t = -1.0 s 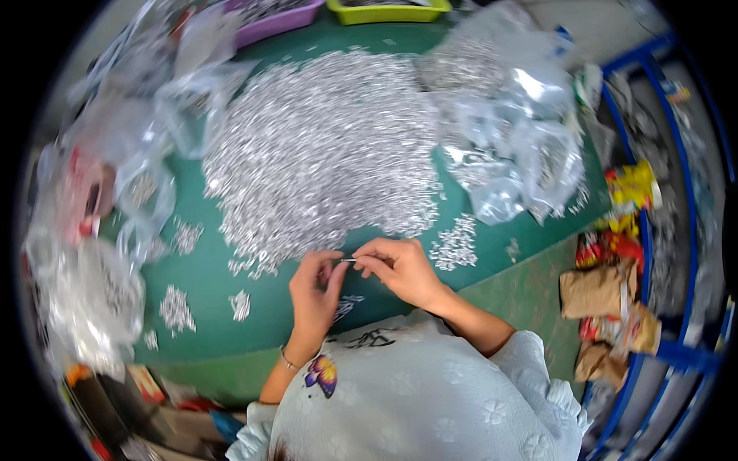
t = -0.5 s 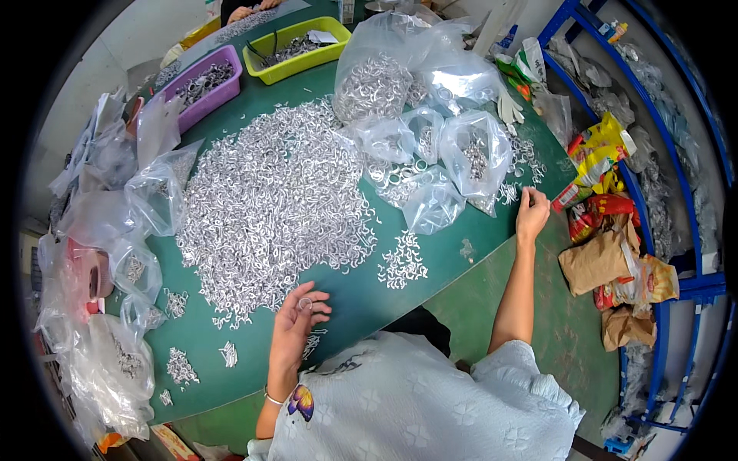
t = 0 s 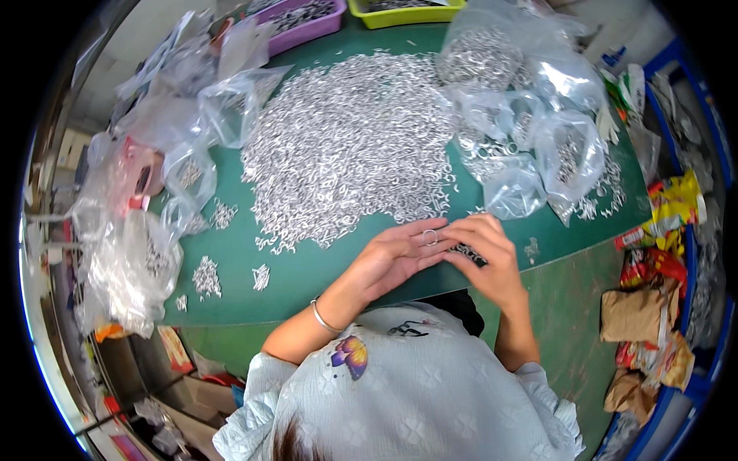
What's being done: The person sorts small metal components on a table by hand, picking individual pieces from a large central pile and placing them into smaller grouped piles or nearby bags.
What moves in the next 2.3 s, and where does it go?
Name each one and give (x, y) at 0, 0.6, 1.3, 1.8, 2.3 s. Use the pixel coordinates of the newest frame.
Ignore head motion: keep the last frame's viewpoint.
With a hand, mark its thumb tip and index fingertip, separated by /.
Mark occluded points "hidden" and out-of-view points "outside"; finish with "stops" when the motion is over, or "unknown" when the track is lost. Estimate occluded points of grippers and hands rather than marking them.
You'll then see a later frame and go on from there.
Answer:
small curved silver metal hook: (431, 237) (485, 209) (538, 5) (502, 108) hidden
left hand: (421, 249)/(444, 224) (388, 247)/(401, 234) (360, 247)/(372, 236) (363, 251)/(376, 239) (331, 276)/(326, 256)
right hand: (449, 253)/(450, 234) (492, 209)/(491, 206) outside/(541, 4) (505, 110)/(508, 108) (399, 250)/(388, 234)

